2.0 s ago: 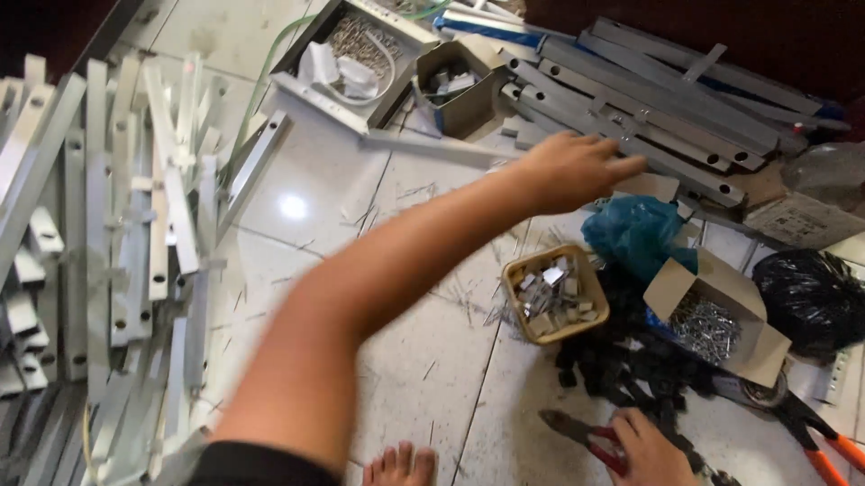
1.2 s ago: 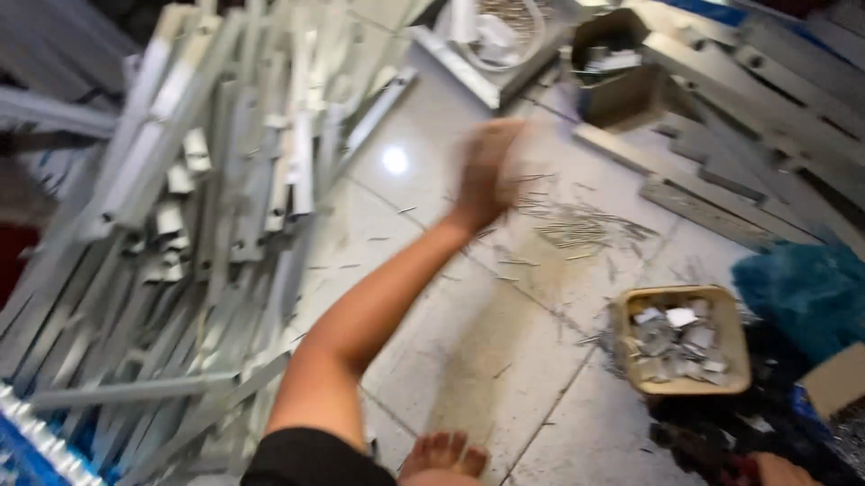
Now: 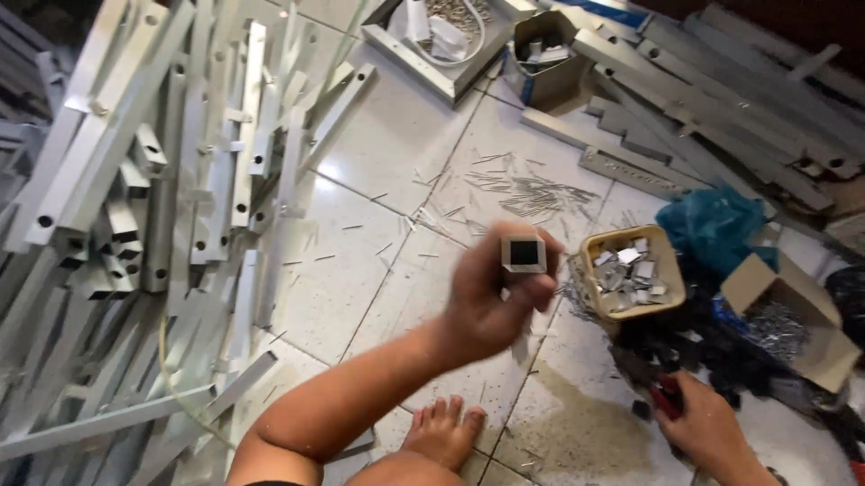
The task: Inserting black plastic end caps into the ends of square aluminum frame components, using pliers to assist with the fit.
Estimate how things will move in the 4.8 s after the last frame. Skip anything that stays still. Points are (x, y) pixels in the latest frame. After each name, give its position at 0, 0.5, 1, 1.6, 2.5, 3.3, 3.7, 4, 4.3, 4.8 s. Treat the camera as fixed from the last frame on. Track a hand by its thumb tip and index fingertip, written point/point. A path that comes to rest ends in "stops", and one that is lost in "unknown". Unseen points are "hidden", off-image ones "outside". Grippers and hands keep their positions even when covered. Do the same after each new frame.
red-handled pliers: (651, 383) outside (830, 481) (785, 476) outside (797, 354) (595, 397) (626, 405) (671, 374) (763, 363)
square aluminum tube: (522, 277) (580, 352) (572, 362) (549, 359) (543, 363) (517, 348) (438, 293) (469, 307) (463, 306) (523, 294)
black plastic end cap: hidden (704, 361) (664, 371) (637, 365) (630, 372) (540, 339) (352, 220) (362, 252) (365, 256) (401, 270)
left hand: (552, 286)/(551, 254) (663, 392)/(672, 352) (653, 399)/(661, 360) (631, 396)/(629, 371) (626, 430)/(629, 377) (567, 360)/(558, 347) (394, 240)/(402, 239) (401, 262)/(385, 267) (459, 300)/(446, 286) (600, 324)/(609, 296)
right hand: (661, 415)/(669, 384) (727, 409)/(815, 368) (657, 421)/(720, 414) (681, 413)/(725, 430) (795, 411)/(811, 402) (736, 381)/(756, 368) (648, 376)/(645, 360) (648, 391)/(643, 400) (655, 404)/(652, 378) (704, 383)/(744, 377)

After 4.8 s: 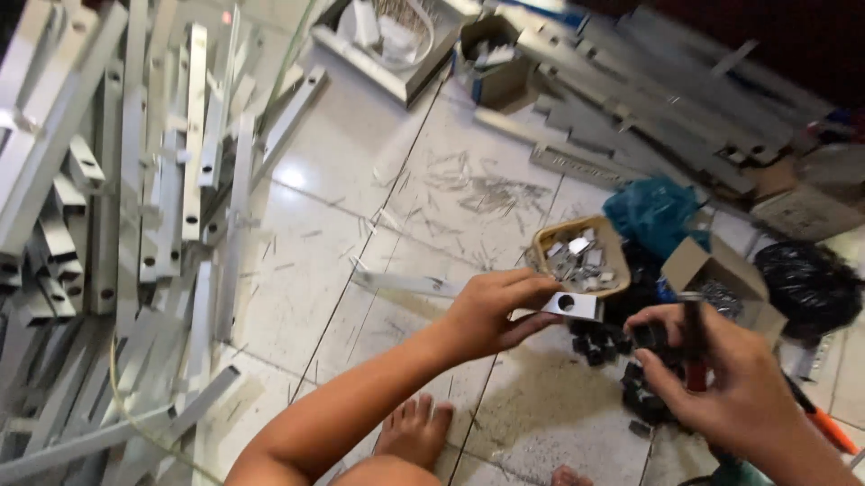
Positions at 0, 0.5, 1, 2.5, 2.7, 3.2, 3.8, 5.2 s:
red-handled pliers: (695, 344) (689, 384) (646, 365) (596, 381) (613, 363) (732, 395) (590, 390) (669, 320)
square aluminum tube: (480, 293) (507, 362) (480, 365) (457, 388) (454, 385) (538, 329) (685, 96) (658, 80)
square aluminum tube: (236, 225) (236, 225) (236, 225) (236, 225) (236, 225) (236, 225) (236, 225) (309, 196)
black plastic end cap: (649, 335) (630, 342) hidden hidden hidden (614, 321) hidden hidden
left hand: (552, 317)/(559, 291) (573, 368)/(582, 332) (579, 381)/(588, 347) (567, 412)/(573, 368) (566, 414)/(564, 380) (558, 333)/(569, 293) (695, 137)/(737, 115) (344, 263)/(317, 226)
right hand: (646, 367)/(679, 358) (650, 412)/(658, 347) (664, 421)/(642, 351) (657, 418)/(636, 384) (651, 425)/(622, 380) (726, 379)/(708, 362) (615, 408)/(611, 372) (476, 387)/(461, 388)

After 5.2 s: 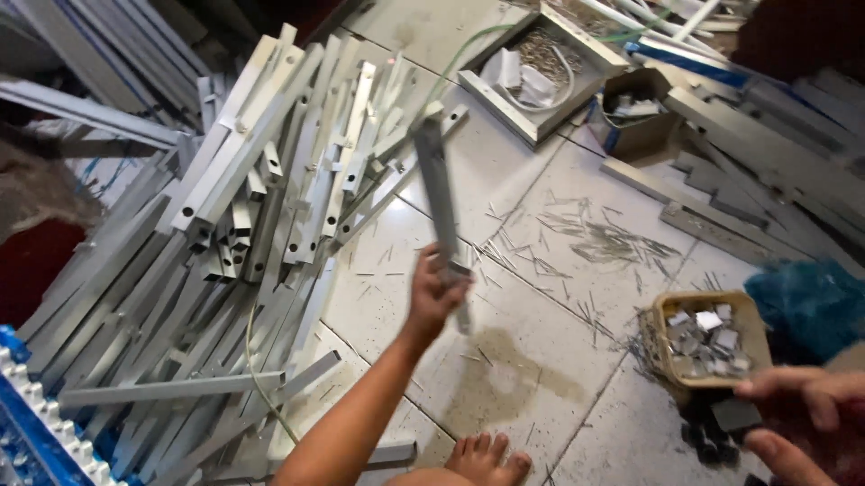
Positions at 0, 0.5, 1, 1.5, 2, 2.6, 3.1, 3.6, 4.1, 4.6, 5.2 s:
red-handled pliers: (827, 439) outside outside (863, 448) (815, 463) outside outside outside (676, 449) (681, 444) outside
square aluminum tube: (443, 223) (660, 383) (650, 411) (637, 405) (622, 405) (617, 402) (636, 403) (509, 308) (468, 312) (475, 305) (666, 409)
black plastic end cap: (735, 414) (780, 432) (757, 431) (759, 443) (740, 441) (733, 447) (723, 438) hidden hidden hidden hidden
left hand: (463, 287)/(445, 250) (686, 420)/(703, 390) (717, 460)/(738, 421) (702, 464)/(727, 436) (696, 473)/(713, 437) outside/(687, 443) outside/(695, 442) (548, 328)/(538, 314) (413, 281)/(398, 304) (581, 352)/(598, 334) (751, 474)/(754, 421)
right hand: (562, 444)/(545, 440) (806, 484)/outside (768, 473)/(754, 408) (771, 483)/(753, 422) (734, 477)/(747, 416) outside outside/(847, 482) outside (706, 439)/(694, 425) (714, 449)/(699, 432) outside

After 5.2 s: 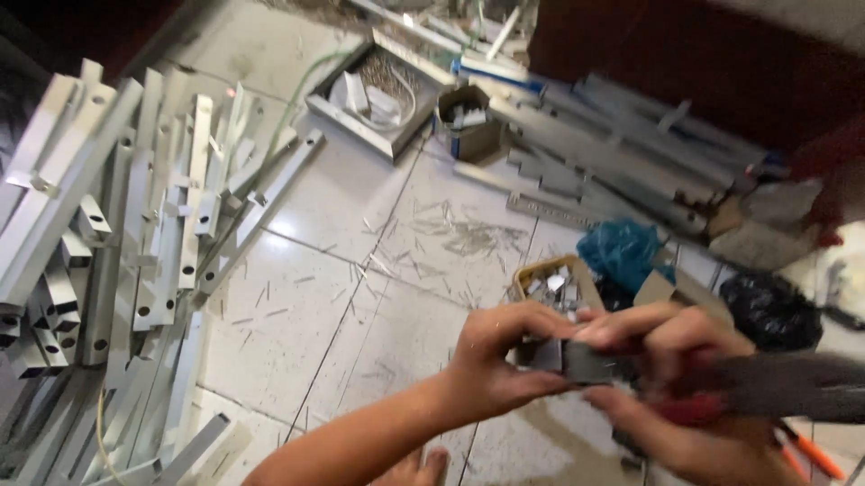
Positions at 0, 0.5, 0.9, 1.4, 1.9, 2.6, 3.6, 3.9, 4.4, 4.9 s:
red-handled pliers: (743, 385) (683, 380) (676, 441) (707, 431) (703, 381) (734, 378) (708, 375) (619, 406) (583, 439) (555, 465)
square aluminum tube: (514, 355) (471, 379) (464, 373) (463, 374) (458, 378) (428, 378) (473, 353) (432, 210) (723, 85) hidden
black plastic end cap: (589, 362) (575, 379) (573, 375) (581, 381) (578, 393) (524, 381) (541, 356) (383, 108) hidden hidden
left hand: (574, 383)/(567, 343) (559, 416)/(552, 373) (553, 404)/(551, 364) (549, 408)/(550, 373) (539, 413)/(539, 387) (506, 424)/(503, 383) (523, 371)/(520, 355) (415, 161)/(429, 176) (578, 85)/(568, 116) (411, 150)/(399, 114)
right hand: (602, 402)/(664, 375) (592, 419)/(640, 398) (578, 410)/(618, 409) (598, 416)/(634, 399) (584, 425)/(633, 381) (669, 403)/(655, 360) (690, 419)/(678, 384) (615, 447)/(613, 406) unknown

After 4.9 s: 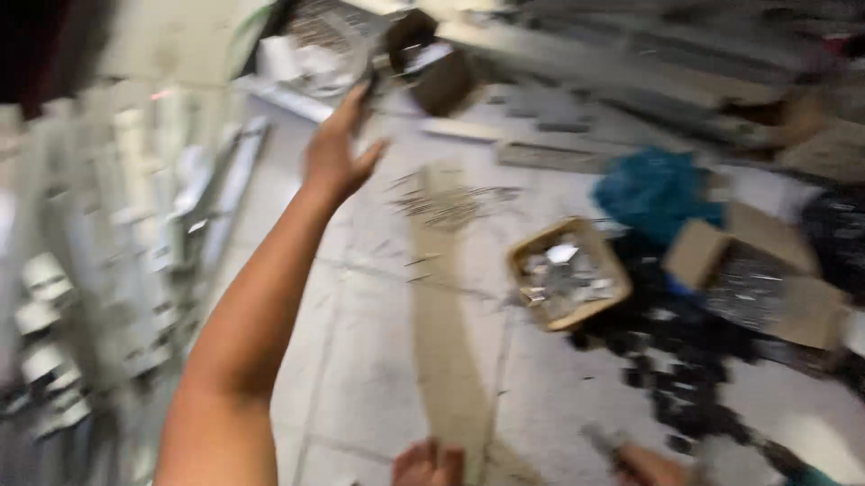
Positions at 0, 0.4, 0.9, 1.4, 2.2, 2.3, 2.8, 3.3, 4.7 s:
red-handled pliers: (611, 456) (605, 383) (597, 366) (567, 376) outside outside outside outside (632, 424)
square aluminum tube: (142, 209) (142, 209) (142, 209) (0, 308) outside outside outside outside (364, 326)
black plastic end cap: hidden hidden hidden (535, 389) outside outside outside outside hidden
left hand: (379, 139)/(354, 96) (221, 310)/(199, 282) (181, 310)/(178, 302) outside outside outside outside outside (269, 309)/(272, 320)
right hand: (457, 454)/(446, 450) (464, 459)/(451, 466) (471, 441)/(460, 452) (549, 416)/(547, 395) outside outside outside outside (659, 410)/(635, 393)

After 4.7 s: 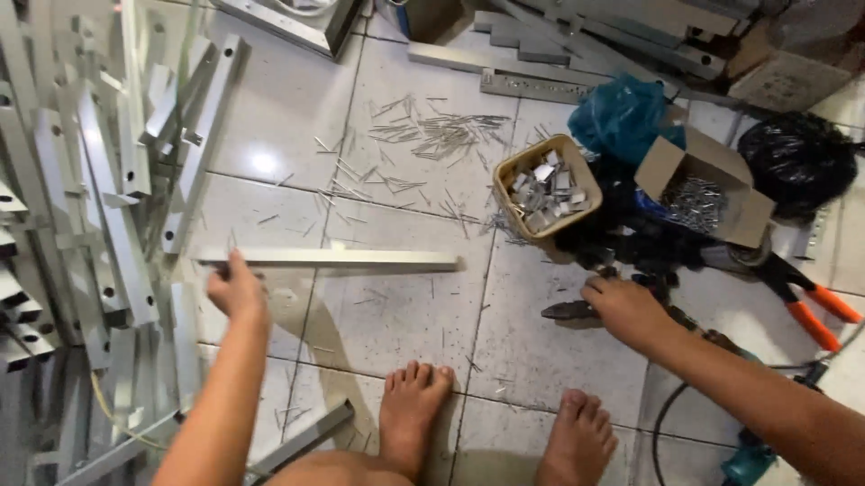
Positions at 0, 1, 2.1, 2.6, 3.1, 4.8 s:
red-handled pliers: (581, 312) (635, 296) (657, 346) (605, 319) (592, 330) hidden
square aluminum tube: (331, 258) (420, 284) (476, 325) (440, 346) (441, 351) hidden
black plastic end cap: hidden (562, 276) (598, 304) hidden hidden hidden
left hand: (229, 242)/(233, 256) (530, 289)/(530, 245) (561, 355)/(542, 304) (535, 379)/(514, 347) (527, 379)/(512, 360) (448, 60)/(420, 15)
right hand: (602, 296)/(583, 286) (579, 299)/(590, 293) (658, 379)/(622, 325) (672, 291)/(678, 296) (632, 325)/(644, 321) (417, 401)/(415, 411)

